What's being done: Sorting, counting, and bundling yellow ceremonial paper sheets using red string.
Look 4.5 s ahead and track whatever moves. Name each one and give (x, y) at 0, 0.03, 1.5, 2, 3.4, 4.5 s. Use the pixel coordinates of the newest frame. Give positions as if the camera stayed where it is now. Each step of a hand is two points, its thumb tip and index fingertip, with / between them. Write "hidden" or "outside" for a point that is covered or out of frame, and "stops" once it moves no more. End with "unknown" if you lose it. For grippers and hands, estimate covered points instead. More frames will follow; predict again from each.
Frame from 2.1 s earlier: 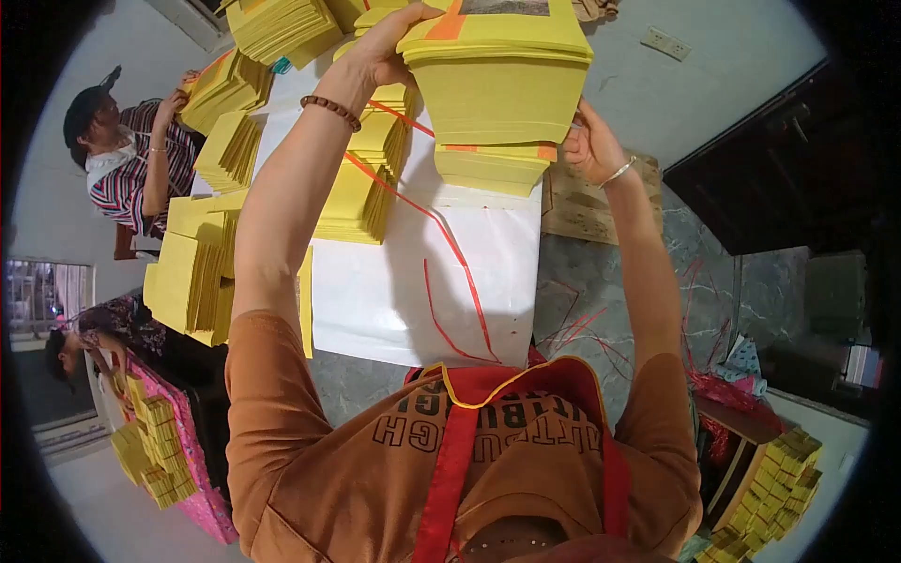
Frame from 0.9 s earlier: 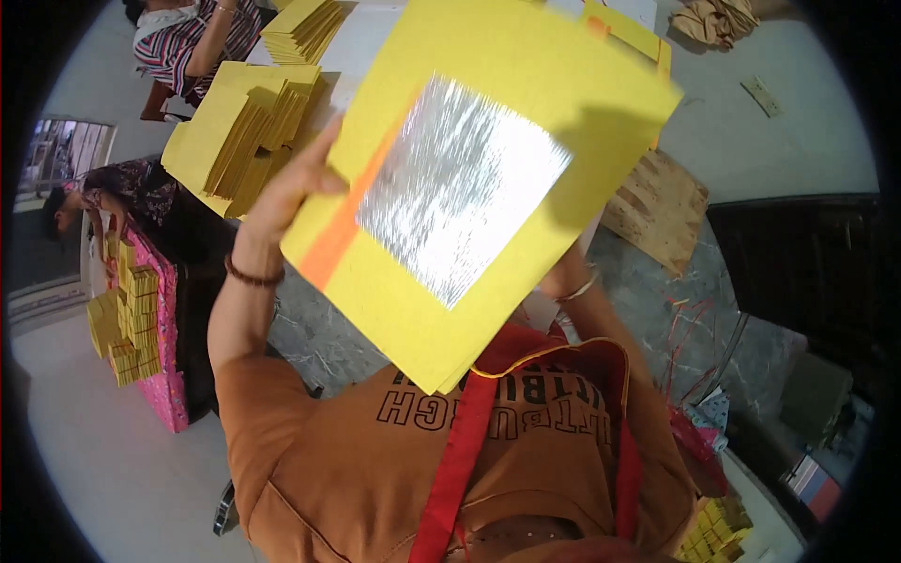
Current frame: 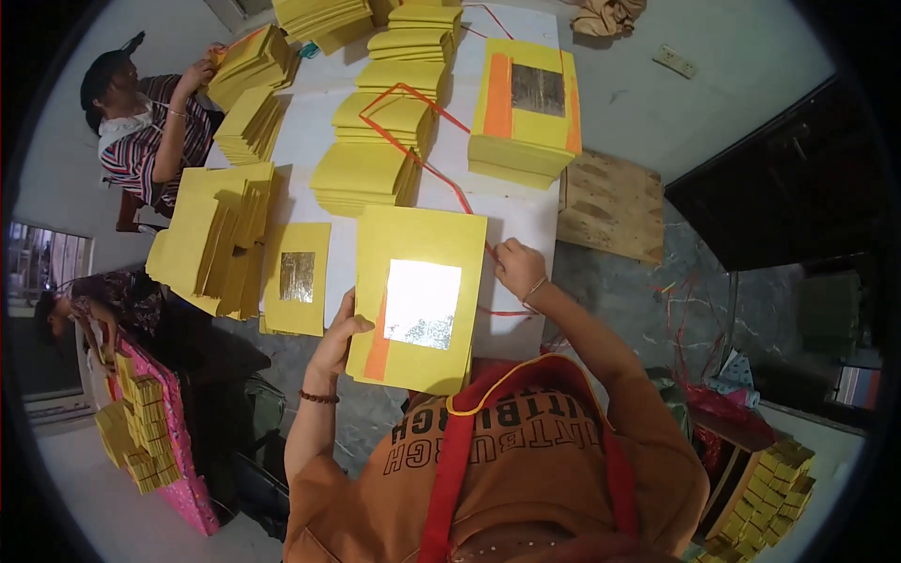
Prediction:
loose stack of yellow foil paper: (418, 297) (418, 297) (516, 248) stops
red string: (458, 193) (457, 193) (578, 107) (556, 105) (547, 69) (553, 70)
left hand: (367, 325)/(371, 284) (367, 324)/(370, 283) (516, 27)/outside outside (546, 68)/(546, 66) (562, 27)/(572, 27)

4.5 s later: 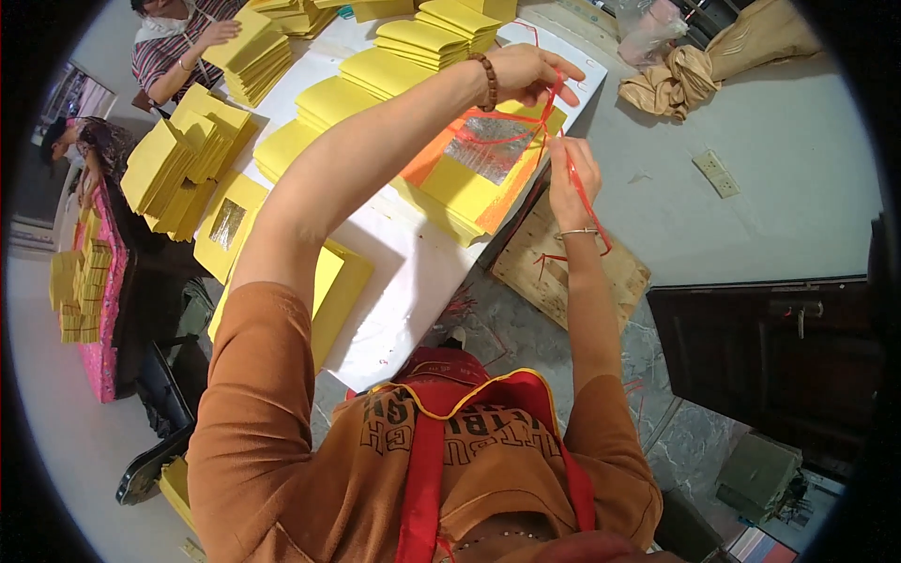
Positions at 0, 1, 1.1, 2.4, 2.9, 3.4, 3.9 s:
red string: (543, 124) (562, 157) (535, 146) (534, 157) (521, 150) (528, 152) (535, 146)
left hand: (557, 78)/(574, 83) (589, 155)/(623, 151) (577, 131)/(607, 124) (498, 138)/(503, 124) (531, 133)/(546, 132) (529, 145)/(543, 145) (529, 119)/(535, 116)
right hand: (550, 142)/(554, 149) (526, 139)/(523, 137) (526, 141)/(520, 143) (532, 147)/(535, 143) (538, 137)/(543, 133) (536, 142)/(547, 142) (537, 146)/(549, 153)

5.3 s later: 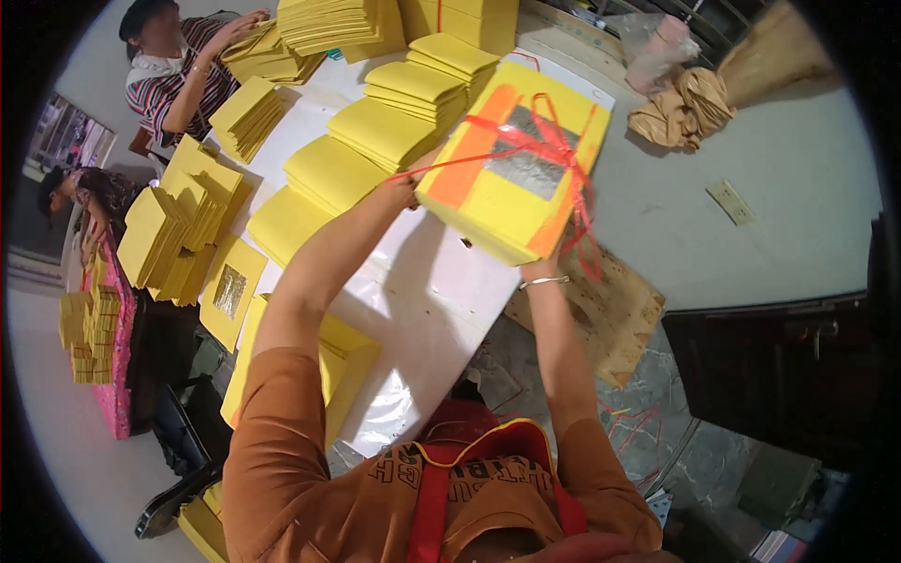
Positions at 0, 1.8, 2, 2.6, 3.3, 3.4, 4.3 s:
loose stack of yellow foil paper: (342, 366) (342, 366) (342, 366) (342, 366) (318, 374) (329, 374) (388, 373)
yellow paper bundle with orange stripes: (515, 162) (555, 133) (558, 140) (496, 185) stops
left hand: (471, 135)/(487, 157) (493, 130)/(522, 142) (496, 135)/(519, 146) (440, 157)/(458, 180) (279, 322)/(314, 322) (286, 325)/(323, 325) (310, 314)/(359, 301)

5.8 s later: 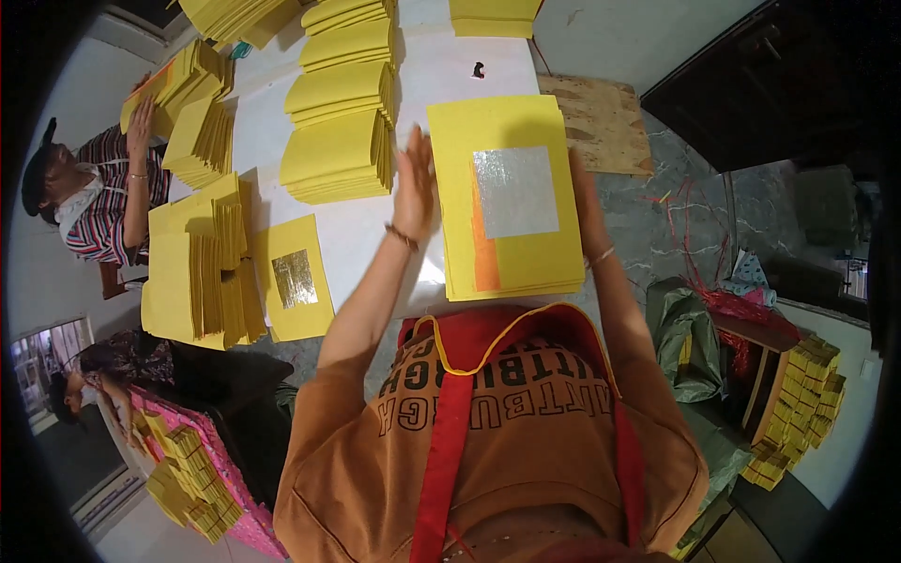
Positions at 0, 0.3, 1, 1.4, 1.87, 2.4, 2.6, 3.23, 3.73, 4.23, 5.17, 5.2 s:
loose stack of yellow foil paper: (505, 197) (506, 199) (507, 196) (511, 194) (509, 200) (506, 209) (507, 211) (500, 224) (503, 228) (501, 236) stops
left hand: (395, 149)/(418, 127) (414, 93)/(452, 89) (405, 100)/(458, 104) (407, 117)/(450, 109) (458, 174)/(445, 150) (430, 212)/(450, 208) (413, 207)/(440, 186) (417, 224)/(436, 190) (425, 241)/(436, 200) (456, 306)/(467, 266) (455, 278)/(462, 267) (455, 275)/(462, 264)
right hand: (584, 175)/(571, 148) (585, 94)/(553, 72) (561, 103)/(534, 108) (579, 120)/(545, 114) (627, 267)/(598, 246) (616, 254)/(593, 223) (603, 212)/(582, 185) (580, 229)/(575, 189) (585, 239)/(578, 199) (530, 301)/(537, 258) (542, 295)/(554, 246) (542, 294)/(556, 244)

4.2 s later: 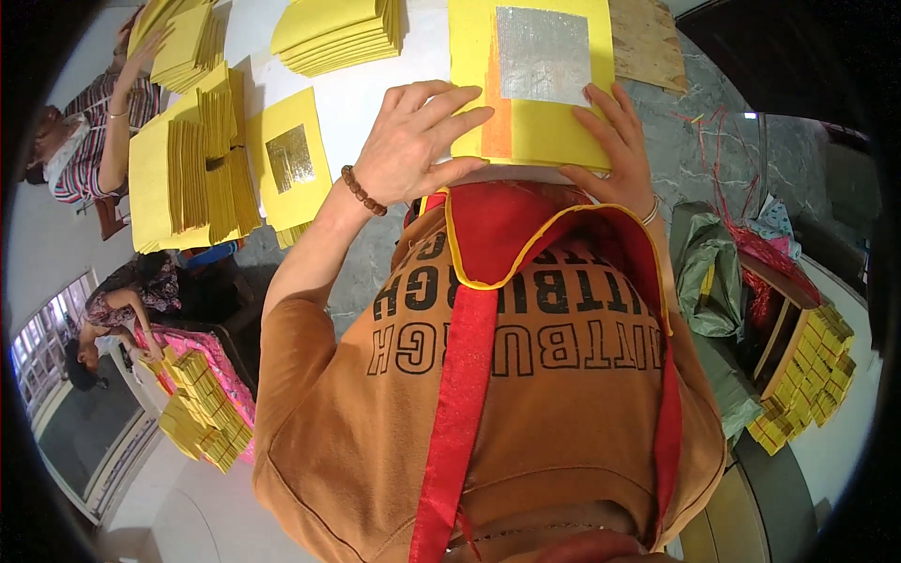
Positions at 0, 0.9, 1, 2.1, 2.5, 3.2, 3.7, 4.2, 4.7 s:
loose stack of yellow foil paper: (532, 73) (533, 80) (533, 79) outside stops
thin set of yellow paper sheets: hidden (538, 63) (538, 61) (546, 63) (543, 108) (535, 74) (530, 51) stops
left hand: (475, 161)/(489, 110) (474, 119)/(483, 108) (474, 115)/(483, 105) (476, 114)/(492, 75) (460, 106)/(502, 98) (474, 82)/(455, 35) (470, 76)/(436, 22) (533, 170)/(552, 98) (527, 166)/(545, 101)
right hand: (564, 166)/(575, 112) (580, 157)/(596, 98) (580, 155)/(597, 97) (602, 108)/(603, 90) (595, 118)/(597, 93) (590, 115)/(593, 87) (586, 100)/(589, 80) (584, 103)/(588, 78) (584, 120)/(585, 86)

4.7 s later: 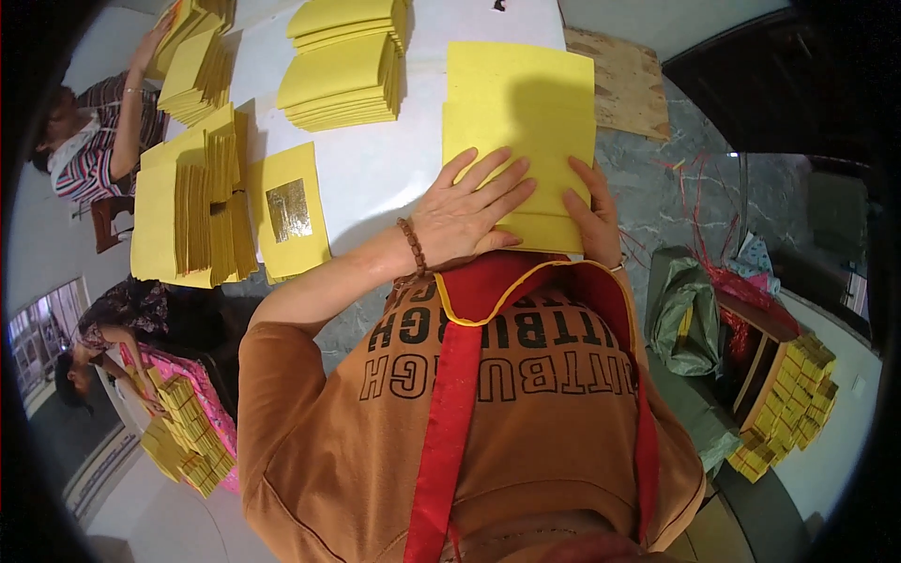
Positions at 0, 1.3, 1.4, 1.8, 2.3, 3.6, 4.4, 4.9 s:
loose stack of yellow foil paper: (518, 141) (516, 145) (520, 148) (520, 144) (517, 147) (522, 161) stops
thin set of yellow paper sheets: (518, 129) outside (477, 21) (479, 29) (437, 69) stops
left hand: (509, 242)/(530, 183) (464, 14)/outside (472, 46)/(489, 31) (483, 54)/(490, 42) outside (476, 242)/(494, 208) (477, 226)/(504, 195) (474, 236)/(491, 207)
right hand: (564, 197)/(568, 164) (566, 191)/(593, 141) (564, 199)/(592, 147) (568, 197)/(591, 146) (588, 181)/(597, 133) (554, 248)/(576, 183) (561, 250)/(574, 186) (551, 249)/(594, 170)

